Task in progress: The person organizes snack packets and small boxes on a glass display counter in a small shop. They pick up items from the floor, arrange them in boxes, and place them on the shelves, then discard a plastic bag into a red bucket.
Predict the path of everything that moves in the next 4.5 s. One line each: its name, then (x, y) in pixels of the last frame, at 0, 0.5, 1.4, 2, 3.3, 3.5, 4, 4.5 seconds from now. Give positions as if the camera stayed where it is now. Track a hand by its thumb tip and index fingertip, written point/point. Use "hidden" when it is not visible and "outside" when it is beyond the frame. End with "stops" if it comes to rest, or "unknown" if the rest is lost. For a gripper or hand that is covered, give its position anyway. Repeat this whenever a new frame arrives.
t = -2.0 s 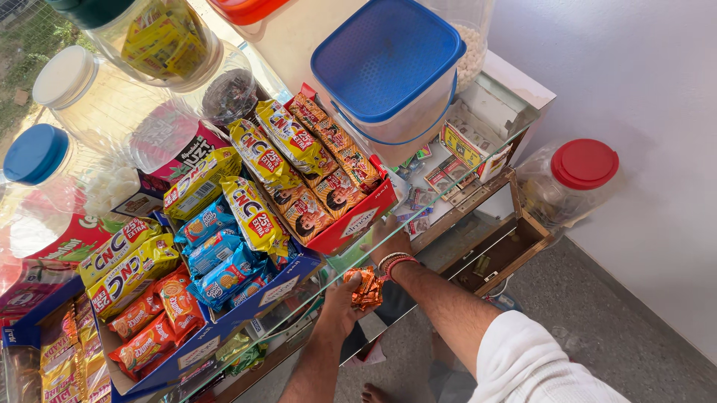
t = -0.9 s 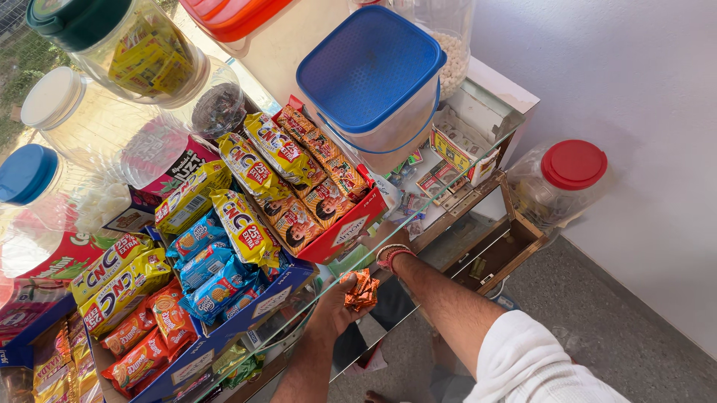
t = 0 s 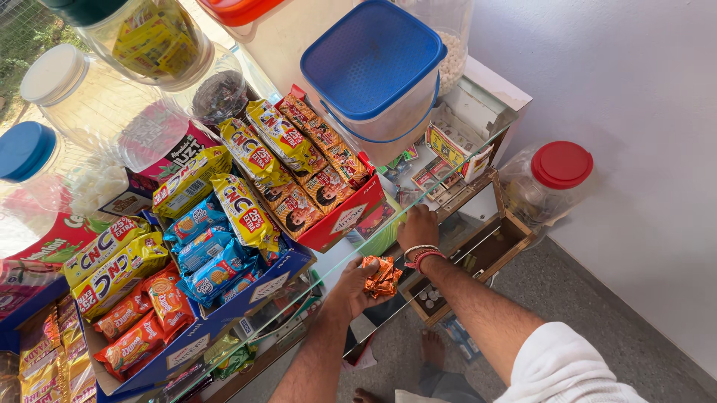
bunch of small orange packets: (381, 276) (356, 310) (343, 330) (335, 331) (359, 280) (349, 278) (332, 268) (331, 267)
left hand: (375, 262)/(364, 256) (350, 291)/(352, 291) (337, 313)/(338, 309) (329, 313)/(331, 309) (341, 267)/(341, 269) (336, 266)/(335, 264) (342, 284)/(336, 276) (340, 296)/(336, 278)
right hand: (403, 224)/(410, 214) (337, 276)/(328, 265) (332, 272)/(330, 261) (301, 269)/(312, 263) (352, 270)/(352, 264) (343, 262)/(339, 255) (342, 251)/(347, 246) (346, 259)/(343, 243)

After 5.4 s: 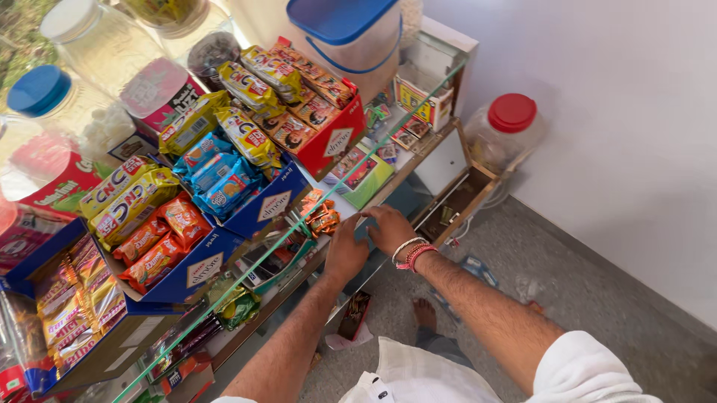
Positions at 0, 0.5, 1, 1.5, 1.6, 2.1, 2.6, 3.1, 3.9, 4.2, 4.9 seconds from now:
red KitKat box of sachets: (354, 316) (354, 316) (354, 316) (354, 316) (354, 316) (358, 306) (437, 321) (558, 350) outside outside outside
left hand: (362, 240)/(357, 213) (404, 343)/(411, 310) (434, 352)/(446, 326) (408, 358)/(416, 340) (398, 355)/(405, 339) (364, 336)/(363, 324) (428, 356)/(435, 347) (524, 375)/(517, 345) outside outside outside
right hand: (369, 230)/(364, 214) (415, 342)/(416, 317) (444, 351)/(453, 328) (413, 358)/(420, 342) (404, 356)/(411, 339) (387, 349)/(396, 334) (433, 338)/(445, 336) (572, 381)/(575, 356) outside/(400, 402) outside outside

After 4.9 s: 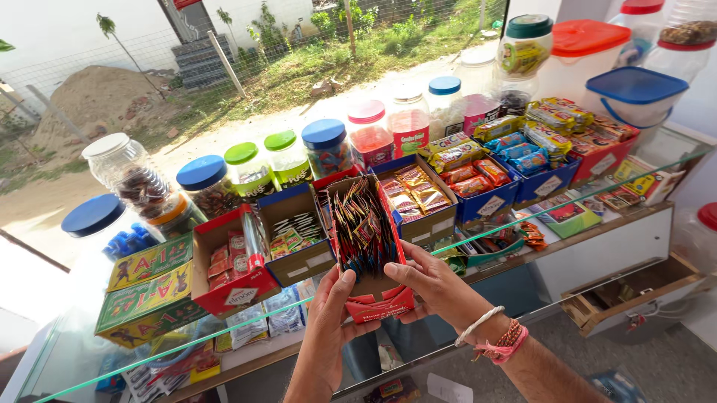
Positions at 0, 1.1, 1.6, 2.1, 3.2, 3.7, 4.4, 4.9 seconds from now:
red KitKat box of sachets: (367, 244) (192, 251) (142, 261) stops
left hand: (346, 268)/(351, 262) (152, 283)/(174, 271) (109, 280)/(130, 276) (117, 277)/(88, 278) (220, 294)/(224, 277) (235, 281)/(226, 257) (254, 230)/(254, 218) (262, 230)/(259, 219)
right hand: (390, 264)/(382, 241) (200, 271)/(217, 246) (136, 289)/(160, 260) (175, 289)/(191, 250) (262, 278)/(254, 240) (286, 232)/(284, 215) (279, 257)/(291, 247) (290, 218)/(286, 213)

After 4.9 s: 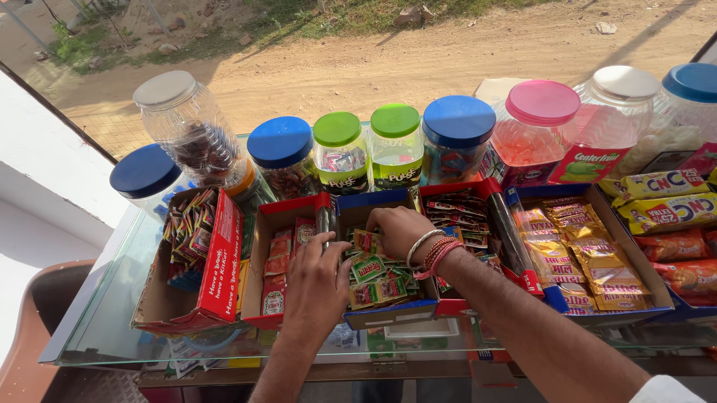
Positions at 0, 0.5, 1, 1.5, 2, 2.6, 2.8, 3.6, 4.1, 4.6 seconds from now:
bunch of small green sachets: (370, 263) (386, 255) (389, 249) (368, 255) (391, 273) (366, 266) (366, 266) (366, 266) hidden hidden
left hand: (348, 264)/(345, 245) (386, 305)/(375, 277) (381, 304)/(388, 281) (369, 290)/(366, 277) (402, 305)/(400, 278) (416, 344)/(419, 289) (436, 361)/(450, 298) outside outside outside
right hand: (380, 238)/(375, 227) (397, 232)/(389, 224) (407, 239)/(401, 232) (396, 272)/(388, 272) (434, 265)/(424, 252) (486, 303)/(487, 269) (469, 347)/(476, 301) outside outside outside

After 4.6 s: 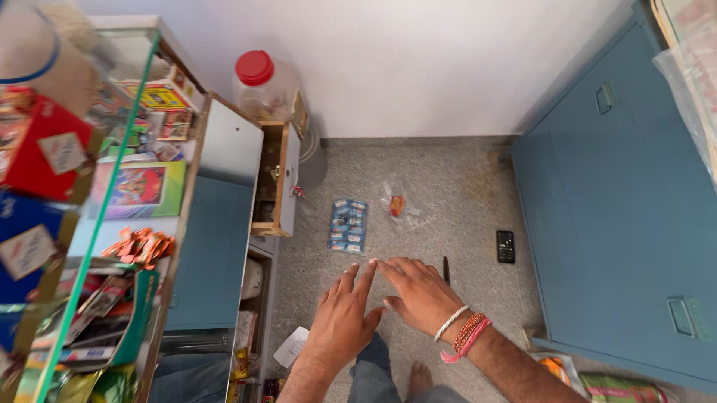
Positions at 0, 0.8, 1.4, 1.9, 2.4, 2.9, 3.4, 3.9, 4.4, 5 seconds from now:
blue Good Day biscuit multipack: (348, 225) (348, 225) (350, 221) (368, 211) (401, 142) (436, 67) (407, 62) (374, 100) (266, 259) outside
left hand: (380, 313)/(368, 259) (365, 234)/(359, 217) (347, 242)/(340, 243) (363, 216)/(358, 218) (378, 147)/(379, 154) (401, 74)/(401, 76) (353, 59)/(352, 55) (267, 148)/(295, 116) outside/(103, 384) outside
right hand: (390, 302)/(380, 262) (370, 230)/(369, 212) (359, 239)/(363, 233) (375, 213)/(378, 212) (413, 147)/(413, 141) (516, 28)/(477, 38) (472, 35)/(440, 34) (455, 46)/(419, 58) (362, 159)/(315, 137) outside

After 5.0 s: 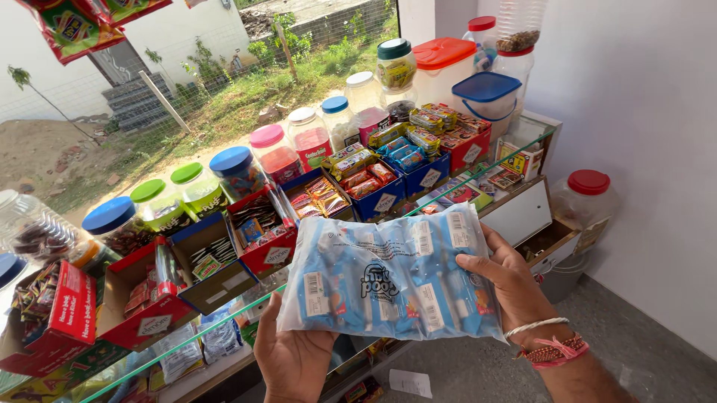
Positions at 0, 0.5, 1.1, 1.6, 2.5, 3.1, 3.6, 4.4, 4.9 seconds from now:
blue Good Day biscuit multipack: (388, 275) (292, 242) (265, 231) (246, 225) (236, 232) (259, 172) (305, 137) (316, 174) (297, 157)
left hand: (271, 296)/(307, 275) (188, 284)/(226, 268) (195, 259)/(210, 254) (191, 247)/(201, 241) (190, 254)/(195, 246) (209, 199)/(210, 184) (265, 166)/(261, 154) (283, 203)/(273, 195) (257, 181)/(248, 169)
right hand: (462, 257)/(461, 224) (338, 209)/(342, 179) (300, 197)/(304, 177) (277, 200)/(287, 171) (262, 220)/(271, 180) (292, 148)/(302, 119) (336, 106)/(342, 75) (337, 147)/(339, 127) (328, 129)/(333, 109)

